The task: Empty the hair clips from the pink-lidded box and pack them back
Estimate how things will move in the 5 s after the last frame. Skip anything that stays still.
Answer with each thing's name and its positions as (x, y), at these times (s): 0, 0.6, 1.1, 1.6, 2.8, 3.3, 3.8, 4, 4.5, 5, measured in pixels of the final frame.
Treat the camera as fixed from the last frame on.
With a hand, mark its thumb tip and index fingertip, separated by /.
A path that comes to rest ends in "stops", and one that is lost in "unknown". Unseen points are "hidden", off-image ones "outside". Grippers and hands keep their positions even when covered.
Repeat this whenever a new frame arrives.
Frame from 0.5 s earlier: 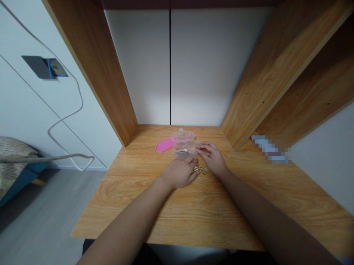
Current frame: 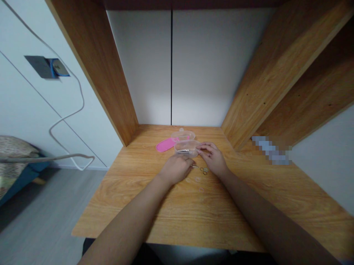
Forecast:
shiny metal hair clip: (194, 166) (194, 164) (193, 165) (192, 163) (193, 166) (192, 163) (194, 164) (197, 165) (189, 146) (186, 145)
left hand: (194, 167)/(194, 165) (195, 166)/(197, 164) (192, 167)/(197, 159) (191, 165)/(189, 167) (189, 166)/(187, 168) (188, 165)/(186, 167) (188, 165)/(187, 166) (191, 165)/(192, 166) (182, 151)/(186, 148) (181, 150)/(182, 143)

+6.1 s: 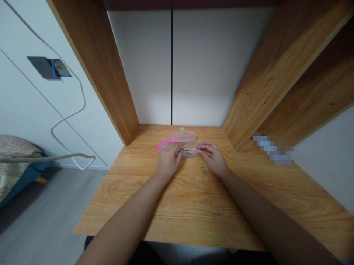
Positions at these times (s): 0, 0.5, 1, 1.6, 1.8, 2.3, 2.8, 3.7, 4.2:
small dark hair elastic: (205, 172) (205, 172) (202, 172) (198, 170) (197, 168) (197, 168) hidden hidden hidden
left hand: (183, 149)/(185, 146) (201, 173)/(206, 171) (205, 180)/(204, 177) (199, 172)/(198, 174) (197, 169)/(197, 171) (198, 169)/(197, 170) (210, 192)/(213, 175) (199, 181)/(202, 179) (198, 177)/(201, 176)

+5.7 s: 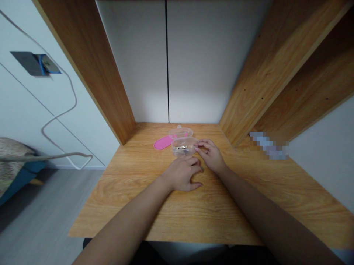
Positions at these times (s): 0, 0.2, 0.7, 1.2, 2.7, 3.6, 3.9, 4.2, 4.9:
pink oval tray lid: (163, 143) (163, 143) (163, 143) (163, 143) (184, 143) (185, 145) stops
left hand: (202, 187)/(203, 173) (201, 181)/(199, 169) (200, 178)/(196, 168) (203, 183)/(204, 169) (184, 149)/(179, 137) (184, 151)/(185, 143) (183, 150)/(185, 143) (184, 152)/(185, 143) (181, 154)/(186, 142)
right hand: (196, 148)/(194, 146) (196, 148)/(194, 145) (196, 148)/(194, 145) (196, 148)/(194, 146) (195, 149)/(200, 140) (193, 151)/(197, 140) (193, 152)/(192, 140) (192, 153)/(190, 139) (192, 152)/(189, 142)

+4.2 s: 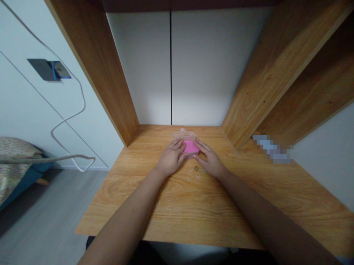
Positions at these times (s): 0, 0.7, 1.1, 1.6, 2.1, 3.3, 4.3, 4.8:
small dark hair elastic: (196, 169) (196, 169) (196, 169) (197, 169) (197, 169) (177, 146) stops
left hand: (187, 154)/(188, 145) (184, 156)/(189, 144) (185, 158)/(190, 144) (196, 169)/(199, 168) (197, 168)/(195, 167) (176, 145)/(175, 146) (201, 182)/(200, 173) (199, 181)/(199, 175)

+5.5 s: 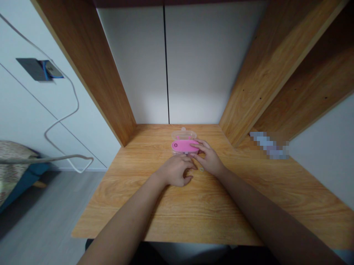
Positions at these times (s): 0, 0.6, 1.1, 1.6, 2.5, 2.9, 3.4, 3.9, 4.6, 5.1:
left hand: (191, 177)/(198, 172) (189, 178)/(196, 170) (185, 176)/(194, 170) (186, 175)/(194, 170) (189, 175)/(196, 171) (189, 174)/(196, 172) (190, 176)/(195, 174) (188, 175)/(196, 173) (190, 171)/(194, 172) (190, 172)/(190, 174)

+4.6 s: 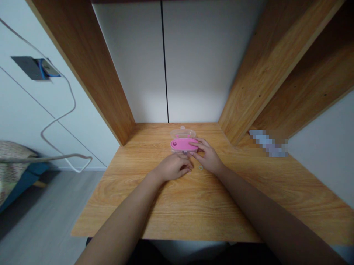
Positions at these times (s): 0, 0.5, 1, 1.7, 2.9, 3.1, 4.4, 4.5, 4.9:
small pale hair elastic: (191, 169) (190, 170) (184, 149) hidden hidden hidden (180, 142) stops
left hand: (190, 170)/(193, 171) (189, 170)/(189, 173) (183, 149)/(182, 149) (174, 147)/(176, 145) (173, 149)/(177, 146) (172, 148)/(176, 146) (192, 169)/(198, 167) (195, 171)/(200, 168) (201, 175)/(199, 171)

